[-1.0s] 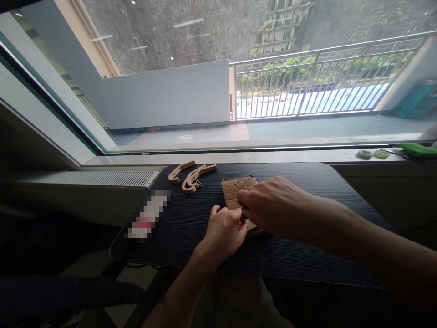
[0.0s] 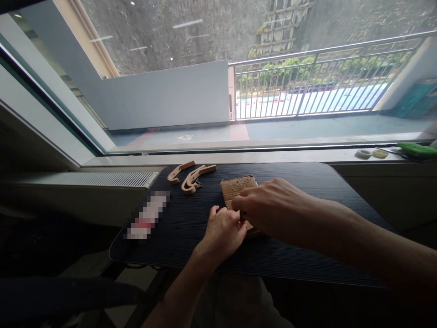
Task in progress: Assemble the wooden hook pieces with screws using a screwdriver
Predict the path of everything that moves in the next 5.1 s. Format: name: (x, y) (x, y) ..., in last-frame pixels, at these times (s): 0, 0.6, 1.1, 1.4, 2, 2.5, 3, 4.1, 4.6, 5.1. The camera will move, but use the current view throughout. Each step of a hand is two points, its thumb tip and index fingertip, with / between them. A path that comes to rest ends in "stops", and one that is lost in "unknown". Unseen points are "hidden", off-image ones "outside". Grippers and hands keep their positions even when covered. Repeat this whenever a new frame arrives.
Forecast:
black-handled screwdriver: (242, 214) (242, 212) (243, 213) (244, 213) (243, 211) (284, 183) (291, 216) (250, 205) (243, 214) (243, 219)
curved wooden hook piece: (249, 227) (249, 227) (249, 227) (249, 227) (250, 226) (256, 221) (259, 222) (247, 223) (245, 225) (244, 229)
left hand: (243, 223)/(242, 228) (243, 223)/(243, 228) (242, 223)/(242, 228) (244, 223)/(242, 229) (244, 225)/(242, 230) (244, 229)/(246, 224) (244, 229)/(246, 224) (241, 238)/(241, 224) stops
right hand: (253, 215)/(251, 220) (251, 211)/(253, 217) (249, 213)/(252, 218) (252, 215)/(250, 216) (249, 212)/(253, 216) (280, 192)/(275, 192) (285, 220)/(276, 221) (251, 209)/(248, 213) (249, 213)/(240, 215) (250, 216)/(240, 219)

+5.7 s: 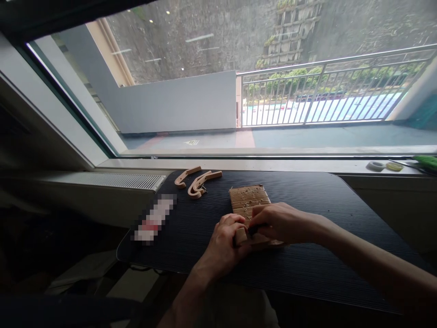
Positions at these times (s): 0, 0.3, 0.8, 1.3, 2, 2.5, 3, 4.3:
black-handled screwdriver: (254, 229) (276, 199) (263, 175) (249, 201) (245, 207) (246, 212) (243, 222) (240, 225)
curved wooden hook piece: (254, 239) (254, 217) (253, 216) (250, 219) (248, 225) (249, 230) (253, 228) (250, 227)
left hand: (248, 248)/(250, 233) (239, 226)/(243, 214) (241, 227)/(238, 202) (241, 225)/(241, 211) (238, 227)/(237, 215) (238, 235)/(238, 224) (237, 231)/(238, 222) (239, 233)/(241, 225)
right hand: (260, 228)/(249, 232) (272, 207)/(264, 195) (260, 181)/(254, 179) (246, 202)/(242, 194) (241, 204)/(240, 200) (243, 214)/(238, 198) (252, 219)/(240, 224) (246, 222)/(245, 223)

